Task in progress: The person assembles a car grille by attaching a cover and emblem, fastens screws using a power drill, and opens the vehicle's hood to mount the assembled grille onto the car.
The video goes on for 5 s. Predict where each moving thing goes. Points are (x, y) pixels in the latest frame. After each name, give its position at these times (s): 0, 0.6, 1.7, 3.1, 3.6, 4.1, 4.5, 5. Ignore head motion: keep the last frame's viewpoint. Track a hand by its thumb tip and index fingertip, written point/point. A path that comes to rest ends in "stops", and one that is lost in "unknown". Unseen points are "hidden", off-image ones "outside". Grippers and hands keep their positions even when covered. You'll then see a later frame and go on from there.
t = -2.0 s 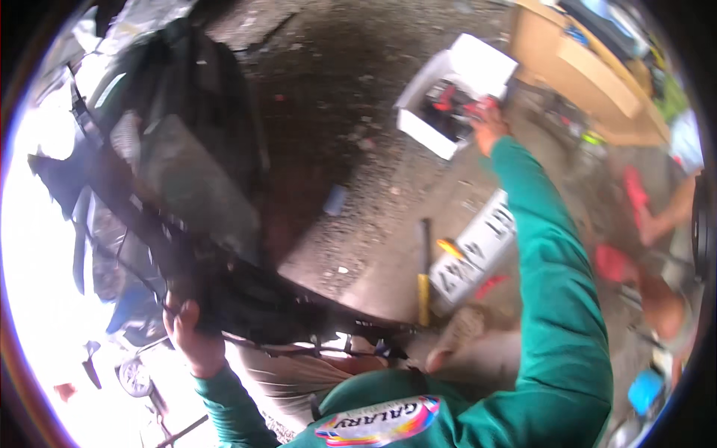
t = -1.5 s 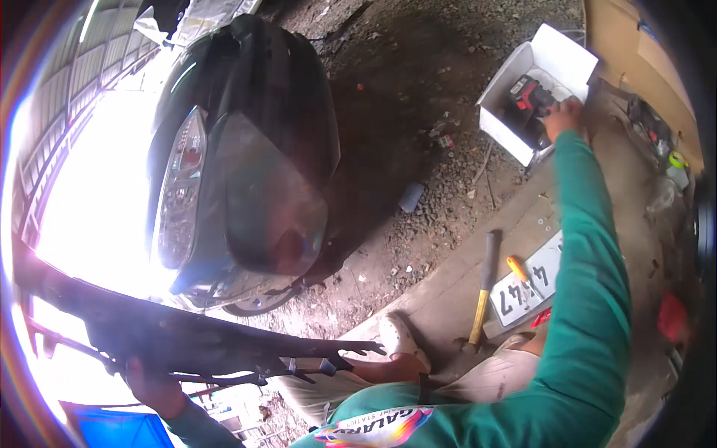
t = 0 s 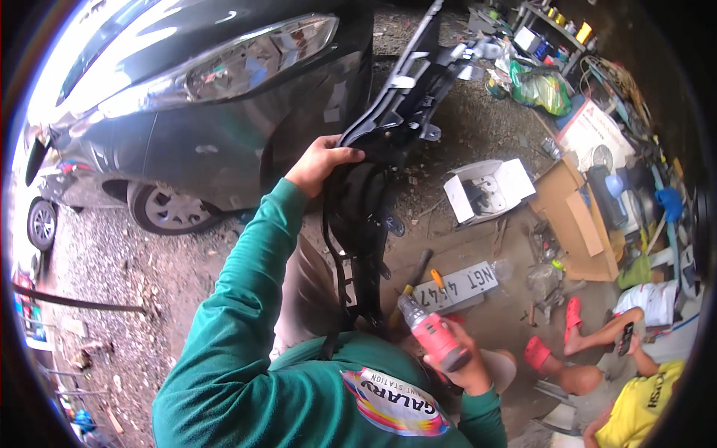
black plastic car grille: (364, 185) (405, 200) (401, 196) (393, 189) (393, 190) (392, 192) (389, 193) (382, 191)
red cordless power drill: (434, 333) (513, 309) (495, 291) (441, 319) (439, 318) (437, 317) (430, 316) (428, 313)
left hand: (361, 149)/(365, 144) (392, 182)/(406, 162) (386, 194)/(397, 173) (385, 190)/(384, 163) (384, 188)/(387, 167) (383, 187)/(387, 170) (379, 187)/(385, 170) (375, 183)/(379, 168)
right hand: (432, 358)/(443, 321) (490, 326)/(496, 305) (480, 303)/(482, 277) (429, 330)/(439, 302) (427, 329)/(440, 299) (425, 325)/(437, 298) (426, 320)/(438, 292) (421, 320)/(437, 285)

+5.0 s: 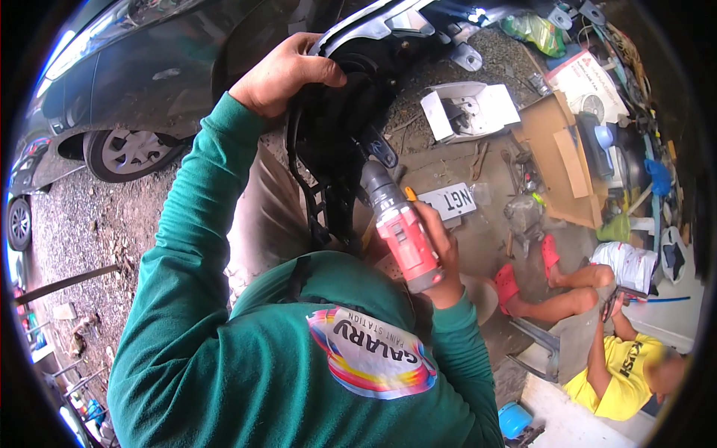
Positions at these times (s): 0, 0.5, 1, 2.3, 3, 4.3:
black plastic car grille: (350, 85) (344, 85) (342, 88) (344, 90) (359, 85) (381, 95)
red cordless power drill: (404, 233) (388, 263) (385, 261) (380, 258) (490, 226) (524, 208)
left hand: (341, 74)/(347, 61) (340, 64)/(337, 58) (338, 66)/(336, 55) (337, 67)/(338, 56) (345, 72)/(346, 60) (363, 87)/(366, 63)
right hand: (396, 241)/(415, 201) (389, 267)/(398, 228) (385, 267)/(395, 228) (388, 253)/(388, 222) (463, 235)/(484, 194) (501, 218)/(520, 168)

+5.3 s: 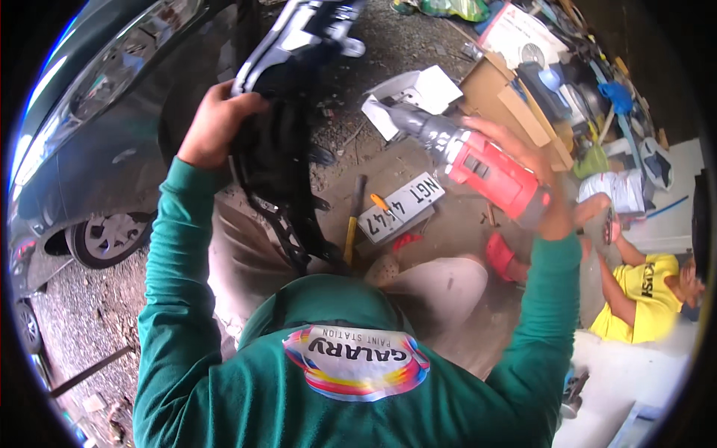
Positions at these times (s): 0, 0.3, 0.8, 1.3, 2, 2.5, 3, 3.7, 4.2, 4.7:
black plastic car grille: (278, 118) (288, 91) (380, 54) hidden (614, 7) outside outside outside outside outside
red cordless power drill: (482, 166) (483, 218) (426, 249) hidden hidden hidden hidden hidden hidden hidden
left hand: (266, 98)/(269, 88) (265, 70)/(268, 67) (355, 74)/(350, 51) unknown
right hand: (477, 177)/(465, 123) (471, 222)/(480, 196) (428, 261)/(435, 243) (609, 138)/(581, 85) unknown

